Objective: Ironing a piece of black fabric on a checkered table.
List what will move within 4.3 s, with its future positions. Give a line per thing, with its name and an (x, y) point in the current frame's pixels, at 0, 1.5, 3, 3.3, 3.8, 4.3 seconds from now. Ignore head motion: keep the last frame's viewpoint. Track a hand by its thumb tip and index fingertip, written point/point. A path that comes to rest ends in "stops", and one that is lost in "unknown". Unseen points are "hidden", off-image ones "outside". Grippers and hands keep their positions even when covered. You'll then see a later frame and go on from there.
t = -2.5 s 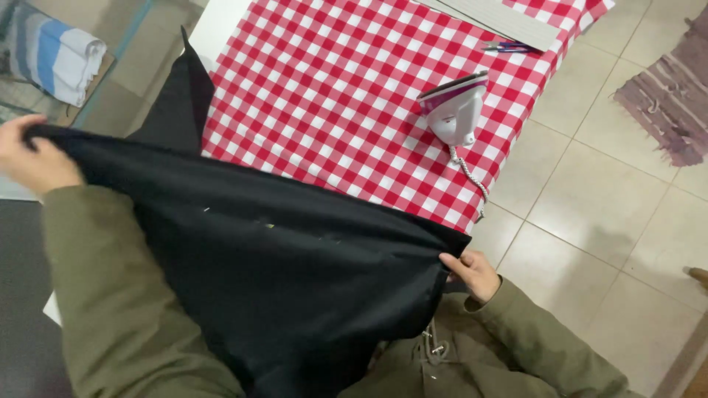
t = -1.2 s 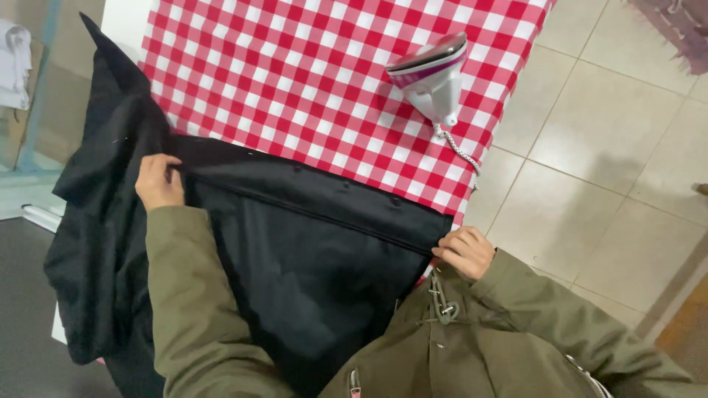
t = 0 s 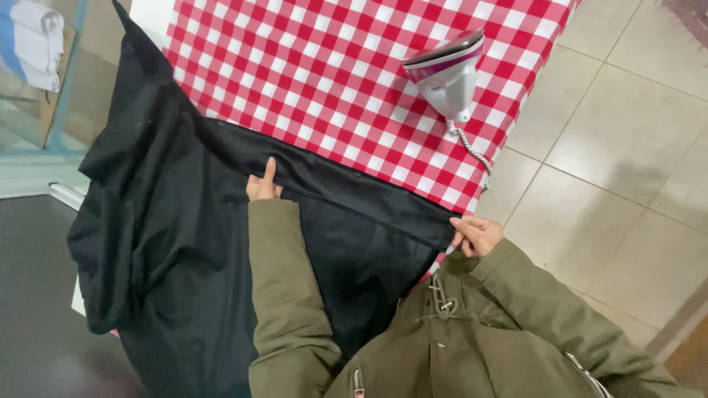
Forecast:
black fabric garment: (221, 249) (235, 230) stops
left hand: (272, 160)/(265, 161) (432, 242)/(443, 210) (444, 240)/(454, 209) stops
right hand: (454, 220)/(455, 235) (457, 212)/(468, 216) (461, 214)/(467, 210) (465, 216)/(467, 211) (465, 214)/(468, 213) (463, 216)/(463, 202)

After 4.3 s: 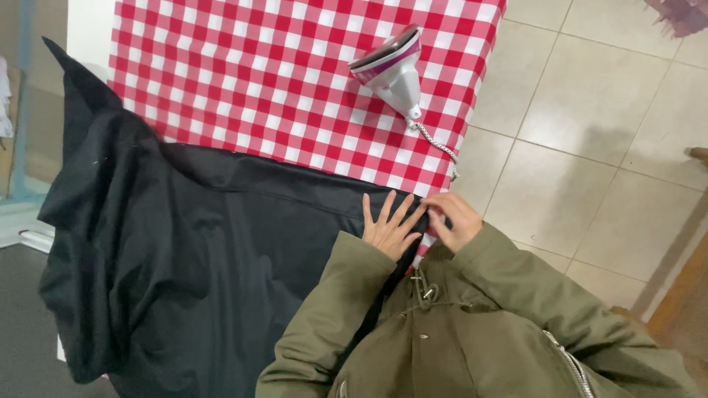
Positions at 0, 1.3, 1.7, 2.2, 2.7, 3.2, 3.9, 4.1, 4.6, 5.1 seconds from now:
black fabric garment: (205, 260) (174, 300) stops
white and purple iron: (392, 70) (380, 60) (476, 149) (435, 169) (416, 175) (393, 178) (398, 181) (395, 181) (428, 168) (398, 175)
left hand: (418, 234)/(422, 206) (388, 216)/(391, 195) (385, 218)/(387, 198) (384, 219)/(374, 204) (399, 217)/(368, 207) (375, 218)/(345, 201) (342, 193)/(315, 172) (342, 193)/(313, 172) (344, 193)/(315, 173) (376, 227)/(335, 218)
right hand: (431, 210)/(429, 196) (394, 108)/(399, 80) (492, 166)/(494, 134) (446, 190)/(439, 164) (428, 194)/(432, 169) (399, 193)/(408, 169) (397, 195)/(410, 172) (399, 195)/(413, 172) (437, 181)/(444, 159) (415, 195)/(407, 171)

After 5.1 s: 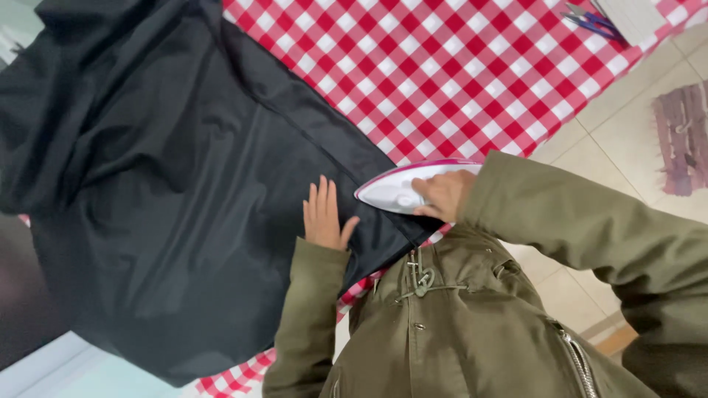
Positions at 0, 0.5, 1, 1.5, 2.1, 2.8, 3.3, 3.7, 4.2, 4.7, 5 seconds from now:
white and purple iron: (415, 188) (421, 196) (422, 197) (421, 196) (419, 196) (476, 162) (384, 162) (370, 144) (349, 136) (335, 129) (334, 123)
left hand: (356, 216)/(329, 182) (384, 251)/(346, 218) (424, 256)/(424, 235) (421, 255)/(423, 234) (417, 257)/(422, 235) (410, 246)/(413, 228) (384, 229)/(386, 213) (348, 217)/(350, 200) (292, 93)/(291, 78) (285, 95)/(292, 70) (283, 93)/(281, 63)
right hand: (416, 213)/(420, 189) (426, 213)/(426, 191) (428, 216)/(429, 195) (427, 219)/(424, 197) (427, 218)/(423, 196) (473, 187)/(483, 165) (378, 171)/(394, 153) (366, 154)/(386, 139) (342, 149)/(362, 141) (327, 139)/(347, 133) (327, 135)/(347, 130)

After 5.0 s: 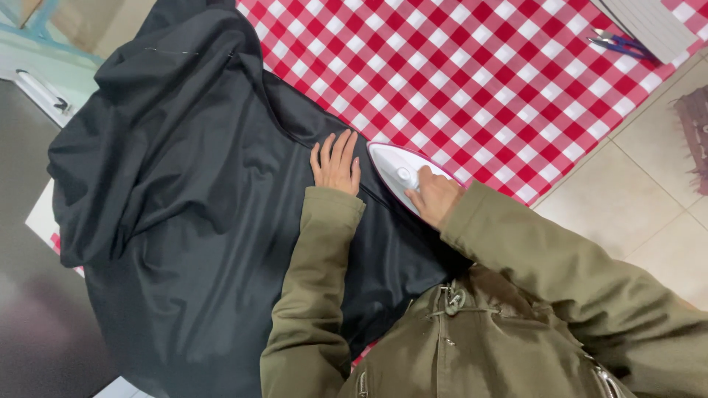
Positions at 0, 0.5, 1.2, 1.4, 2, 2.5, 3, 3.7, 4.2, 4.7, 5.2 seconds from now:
white and purple iron: (412, 178) (408, 177) (403, 183) (400, 184) (407, 184) (398, 171) (396, 174) (398, 177) (385, 170) stops
left hand: (357, 161)/(353, 135) (354, 161)/(349, 134) (343, 161)/(346, 136) (338, 159)/(347, 137) (346, 161)/(346, 136) (346, 162)/(340, 135) (343, 162)/(338, 133) (342, 162)/(338, 134) (337, 160)/(329, 132) stops
right hand: (408, 191)/(425, 182) (402, 188)/(420, 179) (399, 195)/(416, 184) (397, 196)/(413, 185) (403, 197)/(419, 186) (395, 183)/(411, 172) (391, 182)/(408, 171) (395, 186)/(411, 175) (381, 178)/(398, 164) (377, 171)/(393, 157) (381, 173)/(397, 158)

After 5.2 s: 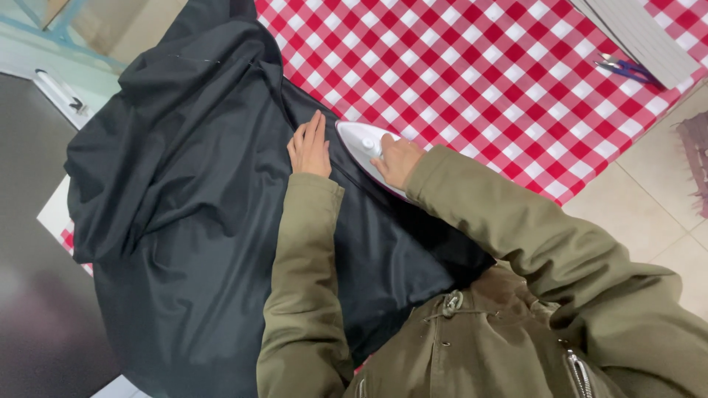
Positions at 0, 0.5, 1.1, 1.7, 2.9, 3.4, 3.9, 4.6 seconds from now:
black fabric garment: (229, 208) (229, 208) (229, 208) (229, 208) (261, 182) (269, 189) (260, 205) (251, 187)
white and purple iron: (376, 156) (388, 172) (494, 126) (514, 110) stops
left hand: (327, 146)/(322, 118) (328, 144)/(323, 116) (401, 187)/(385, 148) (445, 228)/(449, 188) (270, 41)/(259, 24) (219, 33)/(226, 25) (232, 61)/(215, 39) (383, 164)/(357, 125)
right hand: (372, 159)/(388, 147) (384, 177)/(399, 165) (491, 121)/(503, 112) (508, 193)/(516, 166) (501, 278)/(503, 276) (487, 289)/(489, 284) (489, 284)/(492, 279) (488, 283)/(490, 282)

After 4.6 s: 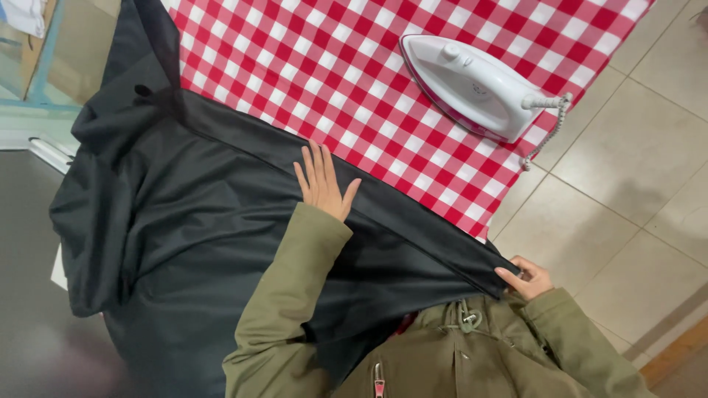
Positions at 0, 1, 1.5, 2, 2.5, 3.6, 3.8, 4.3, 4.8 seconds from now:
black fabric garment: (238, 227) (254, 262) stops
white and purple iron: (470, 86) (436, 80) (388, 170) (404, 165) (389, 164) (373, 145) (357, 150) stops
left hand: (357, 180)/(320, 147) (450, 213)/(421, 203) (441, 209)/(422, 196) (442, 211)/(423, 196) (443, 215)/(425, 198) (417, 180)/(377, 182) (416, 181)/(377, 185) (411, 185)/(378, 178) (411, 184)/(378, 175)
right hand: (500, 271)/(502, 270) (435, 92)/(429, 77) (391, 180)/(381, 157) (403, 181)/(389, 156) (388, 178)/(377, 151) (373, 155)/(365, 127) (353, 160)/(347, 133) (350, 161)/(347, 134) (356, 159)/(352, 133)

